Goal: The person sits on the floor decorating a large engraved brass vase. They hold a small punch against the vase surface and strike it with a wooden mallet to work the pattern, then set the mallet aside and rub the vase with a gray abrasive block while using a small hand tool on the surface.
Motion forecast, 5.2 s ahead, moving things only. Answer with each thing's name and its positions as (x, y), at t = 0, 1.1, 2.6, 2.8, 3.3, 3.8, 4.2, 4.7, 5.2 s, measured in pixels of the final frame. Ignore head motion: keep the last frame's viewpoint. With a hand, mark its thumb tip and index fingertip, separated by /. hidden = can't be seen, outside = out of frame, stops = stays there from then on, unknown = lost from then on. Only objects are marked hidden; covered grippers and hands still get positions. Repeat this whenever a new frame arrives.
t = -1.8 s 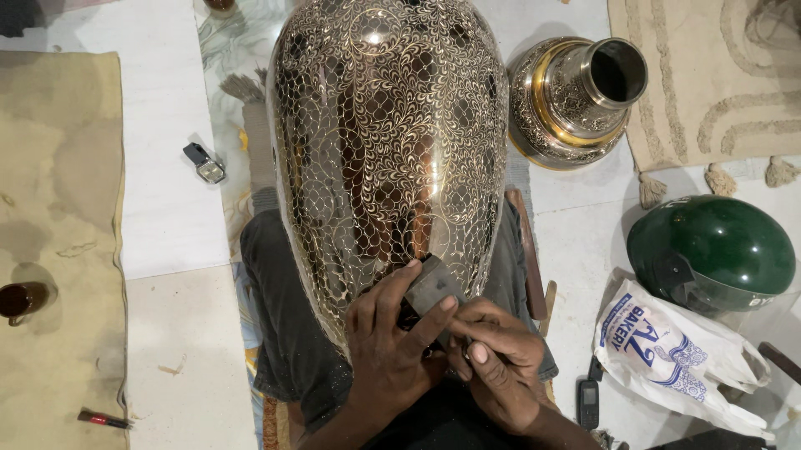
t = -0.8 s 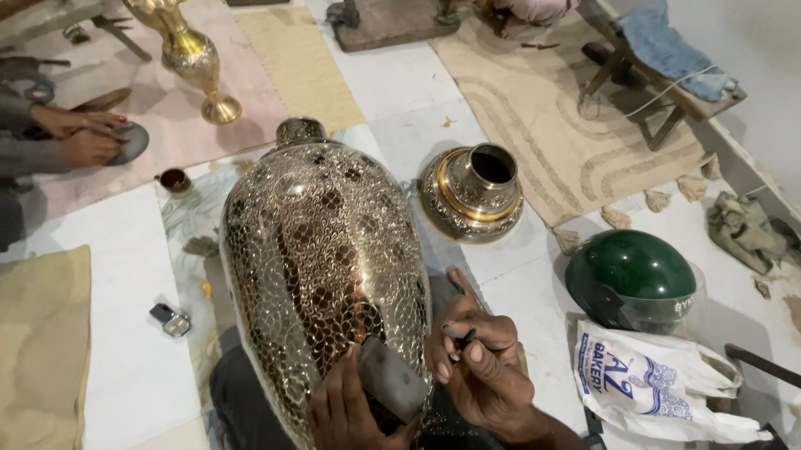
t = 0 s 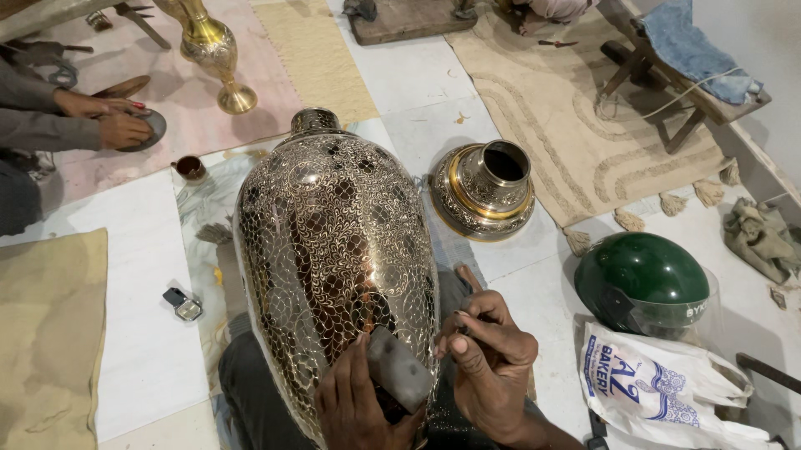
small metal engraving tool: (458, 330) (451, 378) (460, 383) hidden hidden hidden hidden hidden hidden
left hand: (422, 391)/(357, 342) (428, 396)/(366, 338) (420, 398)/(374, 339) (425, 393)/(373, 338) (428, 390)/(378, 342) (422, 392)/(375, 339) stops
right hand: (460, 344)/(460, 318) (460, 392)/(449, 362) (468, 415)/(425, 370) (470, 425)/(426, 376) (469, 427)/(429, 377) (460, 421)/(420, 373) (463, 415)/(421, 365) (452, 410)/(416, 362) (459, 411)/(420, 359)

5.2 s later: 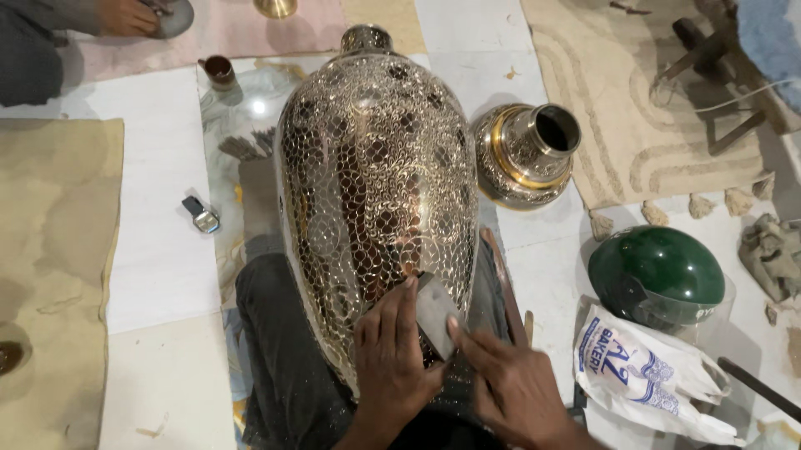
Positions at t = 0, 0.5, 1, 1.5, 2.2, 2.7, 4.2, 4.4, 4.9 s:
gray abrasive block: (437, 315) (431, 315) (428, 310) (437, 315) (432, 314) (431, 315) (285, 328) (286, 332) (340, 334)
left hand: (455, 341)/(407, 281) (461, 343)/(405, 284) (456, 350)/(405, 283) (464, 340)/(406, 280) (457, 340)/(401, 280) (461, 343)/(399, 282) (363, 327)/(348, 316) (357, 331)/(333, 311) (372, 344)/(319, 281)
right hand: (479, 367)/(449, 312) (473, 362)/(444, 308) (472, 364)/(446, 312) (478, 372)/(448, 314) (471, 364)/(444, 304) (480, 362)/(452, 305) (599, 401)/(595, 381) (605, 384)/(600, 368) (560, 378)/(560, 365)

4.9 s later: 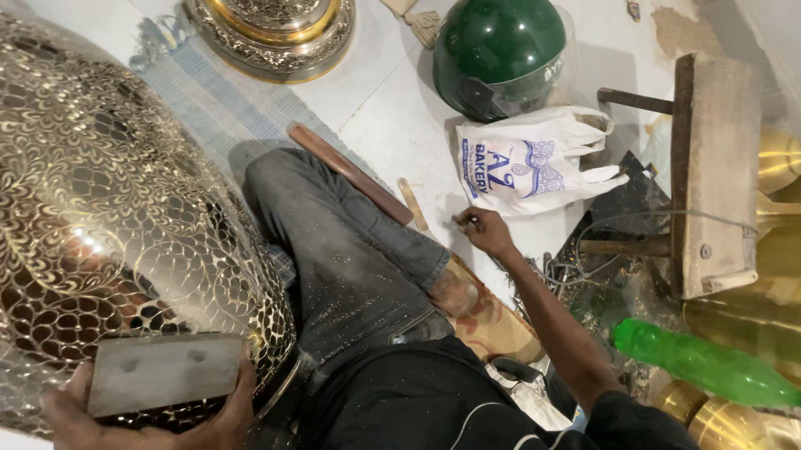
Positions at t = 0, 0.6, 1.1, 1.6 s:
gray abrasive block: (166, 373) (167, 374) (168, 371) (174, 358)
small metal engraving tool: (458, 221) (419, 204) (413, 201) (406, 216)
left hand: (213, 353)/(89, 344) (224, 363)/(51, 388) (232, 354)/(55, 379) (248, 357)/(63, 384)
right hand: (446, 219)/(442, 207) (408, 169)/(407, 165) (443, 182)/(448, 173) (397, 252)/(396, 203)

